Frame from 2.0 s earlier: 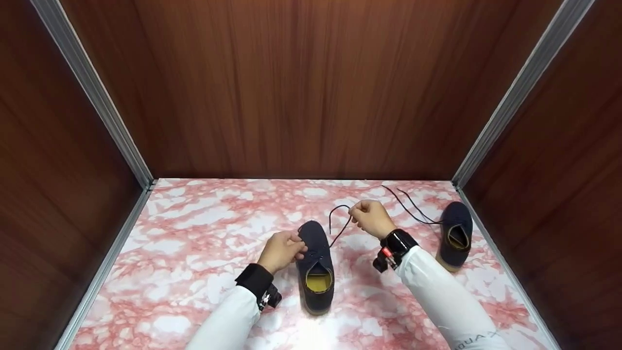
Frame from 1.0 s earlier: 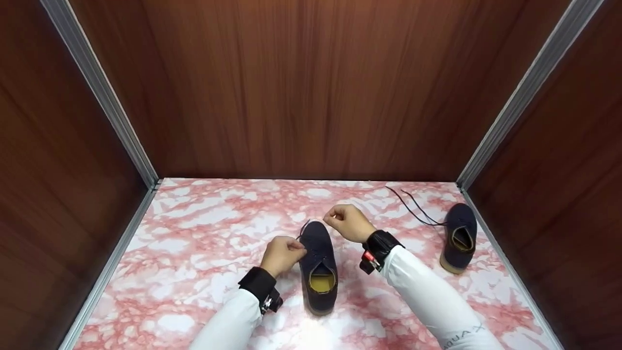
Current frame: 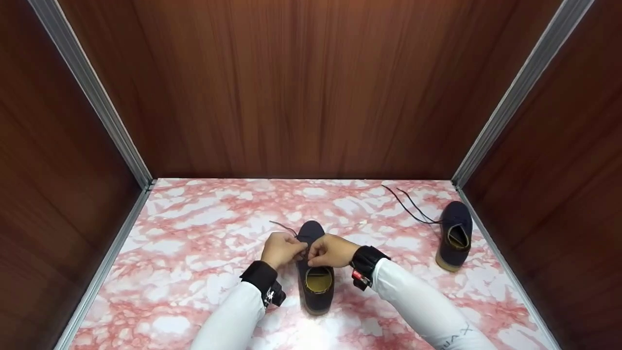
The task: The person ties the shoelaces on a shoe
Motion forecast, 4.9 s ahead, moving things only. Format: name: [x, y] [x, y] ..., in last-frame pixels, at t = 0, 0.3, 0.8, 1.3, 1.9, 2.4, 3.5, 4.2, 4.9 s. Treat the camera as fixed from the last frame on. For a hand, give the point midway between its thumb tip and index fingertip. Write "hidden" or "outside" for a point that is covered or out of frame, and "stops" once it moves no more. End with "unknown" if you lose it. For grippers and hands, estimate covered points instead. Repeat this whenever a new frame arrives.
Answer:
left hand: [309, 244] [307, 243] [296, 239] [291, 239] [290, 247] [288, 253] [296, 248] [308, 240] [308, 240]
right hand: [316, 261] [317, 259] [321, 252] [320, 250] [323, 249] [324, 245] [329, 240] stops

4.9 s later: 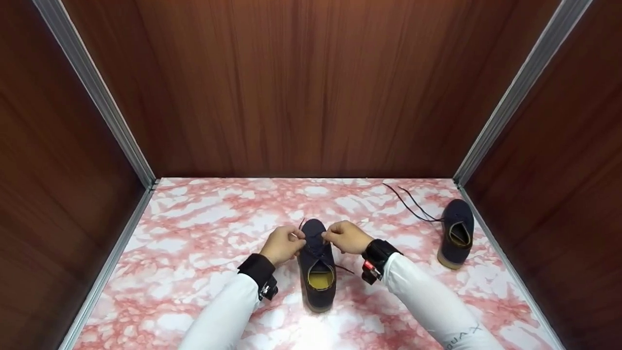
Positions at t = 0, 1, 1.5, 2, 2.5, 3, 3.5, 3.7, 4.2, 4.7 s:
left hand: [310, 238] [310, 237] [308, 243] [310, 244] [309, 242] [309, 244] [316, 244] stops
right hand: [329, 236] [330, 249] [330, 259] [337, 253] [337, 252] [340, 252] [340, 250] [338, 250] [343, 245] [347, 244]

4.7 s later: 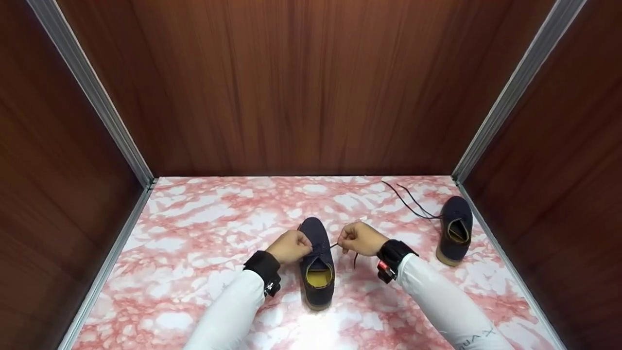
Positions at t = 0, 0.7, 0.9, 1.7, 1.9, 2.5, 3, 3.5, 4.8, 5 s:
right hand: [345, 242] [334, 244] [333, 240] [324, 244] [326, 245] [327, 244] [327, 243] [326, 243] [328, 243] [332, 240]

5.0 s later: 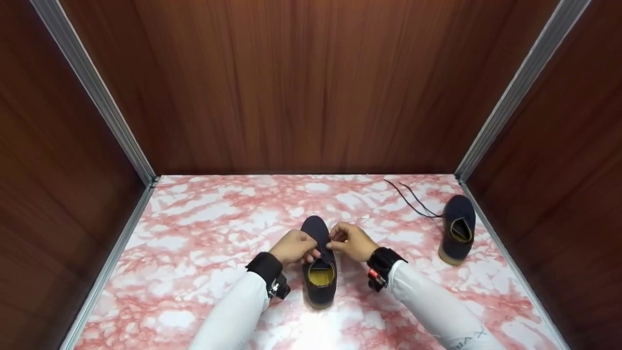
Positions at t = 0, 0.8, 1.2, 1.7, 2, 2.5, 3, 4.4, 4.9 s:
left hand: [322, 245] [320, 242] [315, 243] [305, 243] [300, 243] [296, 246] [296, 247] [304, 246] [298, 248]
right hand: [334, 239] [335, 251] [340, 246] [344, 236] [346, 234] [349, 236] [354, 240] stops

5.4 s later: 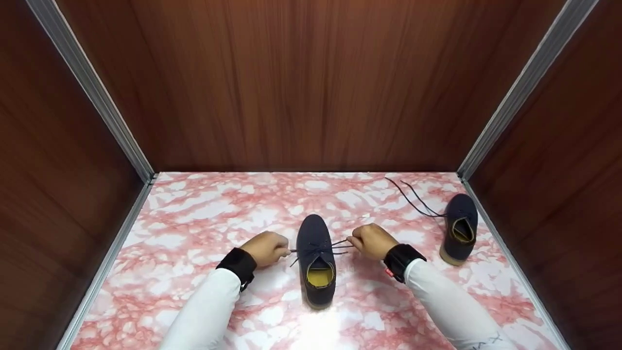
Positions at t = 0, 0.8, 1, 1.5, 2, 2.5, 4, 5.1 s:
navy lace-up shoe with yellow insole: [316, 261] [316, 261] [316, 261] [316, 261] [316, 261] [316, 261] [312, 258] [279, 209]
left hand: [289, 251] [286, 258] [288, 258] [294, 257] [294, 251] [300, 246] [310, 262] [273, 210]
right hand: [359, 240] [361, 241] [361, 243] [357, 246] [355, 243] [349, 245] [326, 263] [294, 208]

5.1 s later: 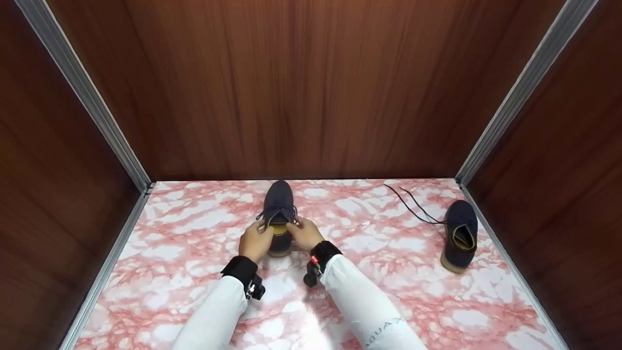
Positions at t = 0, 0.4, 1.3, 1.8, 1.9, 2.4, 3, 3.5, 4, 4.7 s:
navy lace-up shoe with yellow insole: [279, 218] [278, 215] [267, 210] stops
left hand: [273, 220] [267, 218] [259, 212] [263, 207] [265, 208] [288, 217] [307, 230] [313, 239] [326, 243] [364, 243]
right hand: [294, 217] [292, 216] [283, 215] [307, 211] [317, 209] [370, 205] [436, 200] [467, 211] [479, 228] [479, 232]

